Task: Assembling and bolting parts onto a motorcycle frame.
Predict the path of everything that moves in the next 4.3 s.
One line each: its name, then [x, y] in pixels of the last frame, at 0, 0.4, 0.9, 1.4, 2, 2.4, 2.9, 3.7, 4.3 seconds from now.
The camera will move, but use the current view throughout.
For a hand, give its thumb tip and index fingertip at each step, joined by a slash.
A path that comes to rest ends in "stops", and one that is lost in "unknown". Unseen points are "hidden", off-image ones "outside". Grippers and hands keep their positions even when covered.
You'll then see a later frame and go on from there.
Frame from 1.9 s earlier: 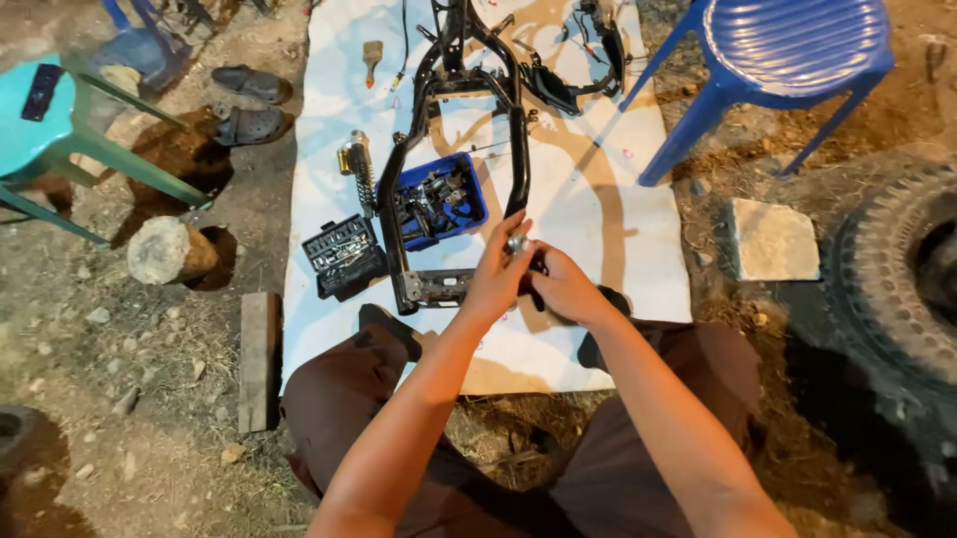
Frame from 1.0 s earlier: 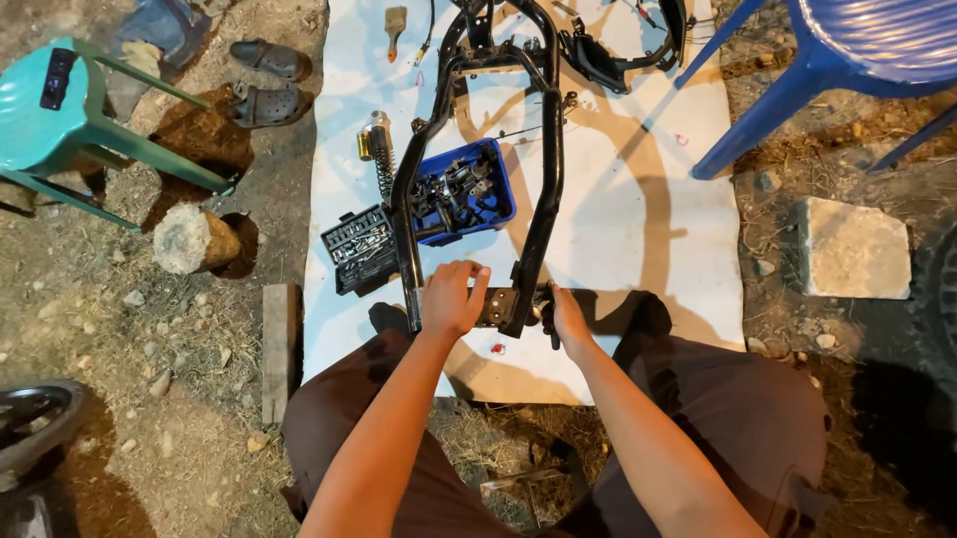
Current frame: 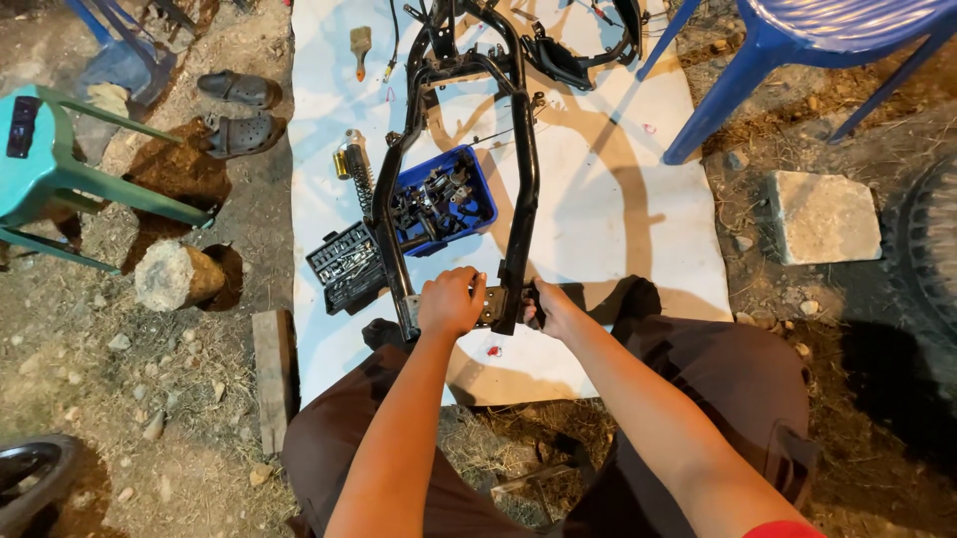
left hand: [482, 277]/[474, 286] [482, 274]/[475, 283] [481, 275]/[475, 284] [481, 276]/[475, 285] [479, 279]/[472, 288] [480, 280]/[472, 287] [481, 284]/[475, 290] [488, 290]/[484, 286] [496, 290]/[500, 286]
right hand: [535, 273]/[529, 291] [537, 276]/[527, 298] [536, 281]/[531, 288] [533, 276]/[523, 284] [532, 277]/[526, 285] [531, 289]/[524, 304] [540, 295]/[536, 303] [538, 293]/[536, 305] [532, 304]/[534, 312]

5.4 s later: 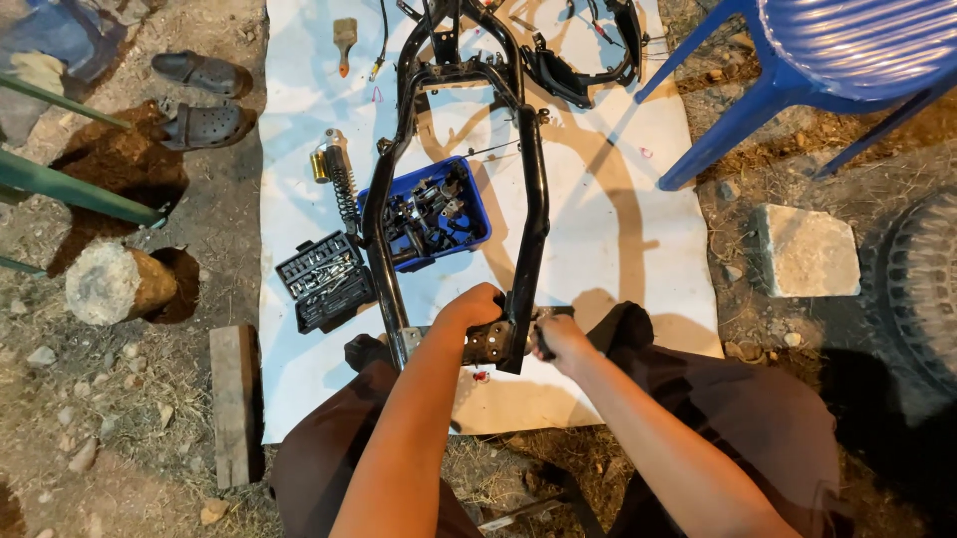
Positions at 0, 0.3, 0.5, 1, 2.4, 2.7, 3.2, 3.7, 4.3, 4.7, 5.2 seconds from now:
black Y-shaped socket wrench: [540, 338] [542, 333] [536, 338] [539, 335] [540, 328] [540, 320] [538, 313] [539, 332] stops
right hand: [536, 322]/[534, 329] [547, 315]/[537, 322] [543, 324]/[534, 328] [541, 314]/[533, 308] [537, 310]/[529, 316] [535, 318]/[530, 310] [534, 310]/[529, 302] [532, 316]/[524, 309] [533, 313]/[526, 319] stops

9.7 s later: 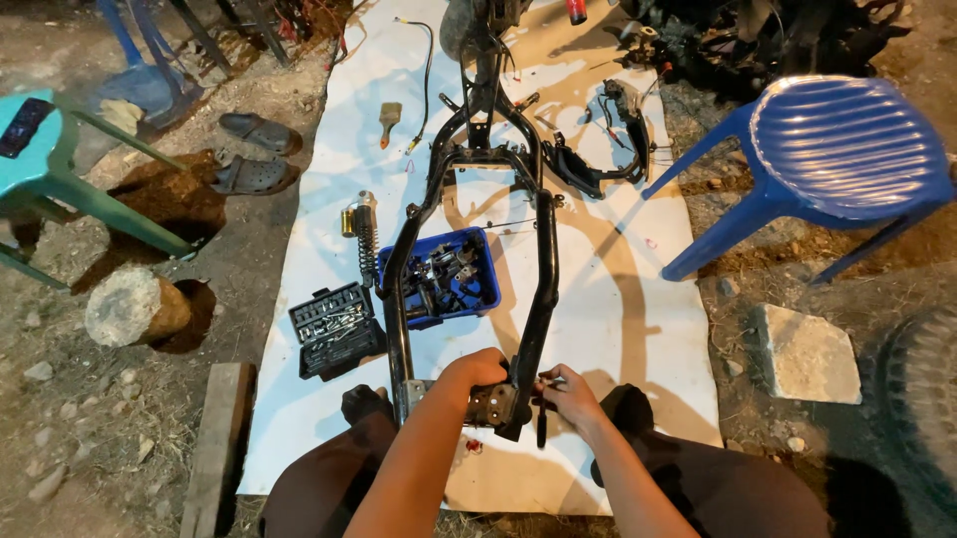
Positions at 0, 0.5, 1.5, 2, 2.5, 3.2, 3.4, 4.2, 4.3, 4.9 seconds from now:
right hand: [540, 383]/[542, 382] [539, 383]/[541, 381] [542, 389]/[545, 383] [541, 384]/[540, 379] [541, 386]/[538, 377] [541, 378]/[537, 382] [538, 377]/[536, 379] [541, 383]/[531, 380] [544, 381]/[536, 384] [544, 375]/[550, 400]

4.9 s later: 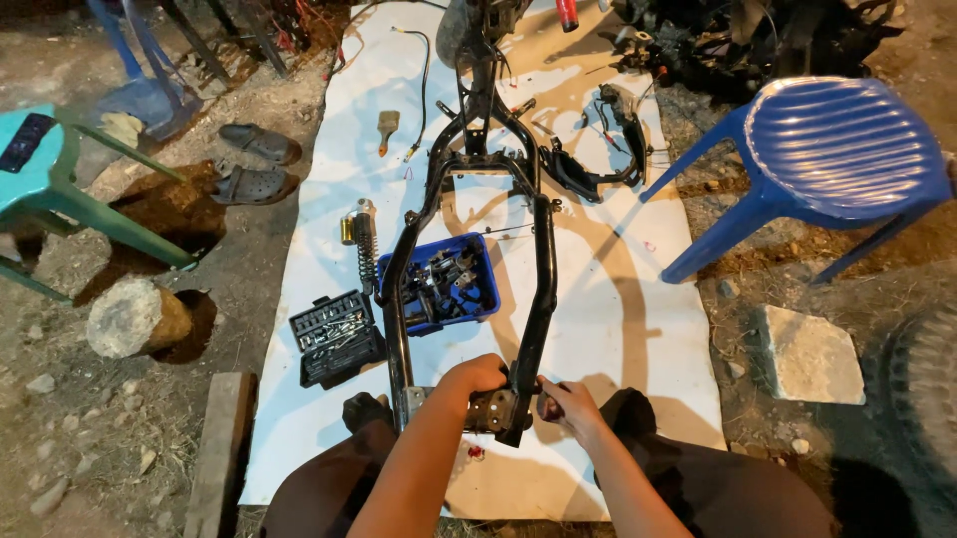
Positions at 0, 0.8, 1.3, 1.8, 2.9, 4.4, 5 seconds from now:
right hand: [545, 380]/[552, 405] [539, 391]/[543, 387] [542, 388]/[540, 384] [539, 386]/[537, 387] [539, 380]/[539, 393] stops

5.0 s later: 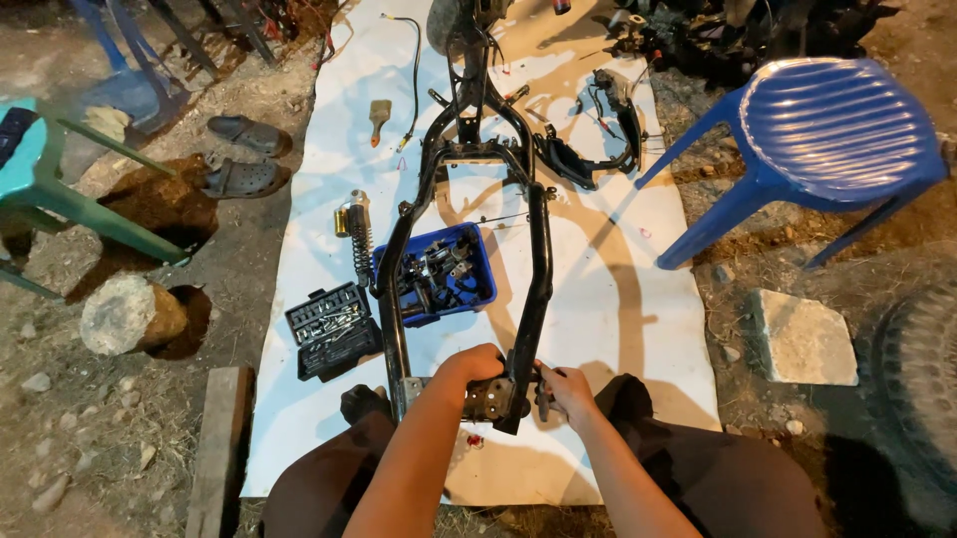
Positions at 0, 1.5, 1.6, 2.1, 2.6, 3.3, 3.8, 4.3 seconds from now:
left hand: [497, 373]/[499, 374] [497, 373]/[498, 374] [498, 374]/[498, 376] [497, 372]/[497, 375] [497, 373]/[500, 376] [501, 373]/[500, 377] [513, 379]/[510, 386] [515, 383]/[509, 392]
right hand: [541, 366]/[543, 383] [539, 378]/[532, 366] stops

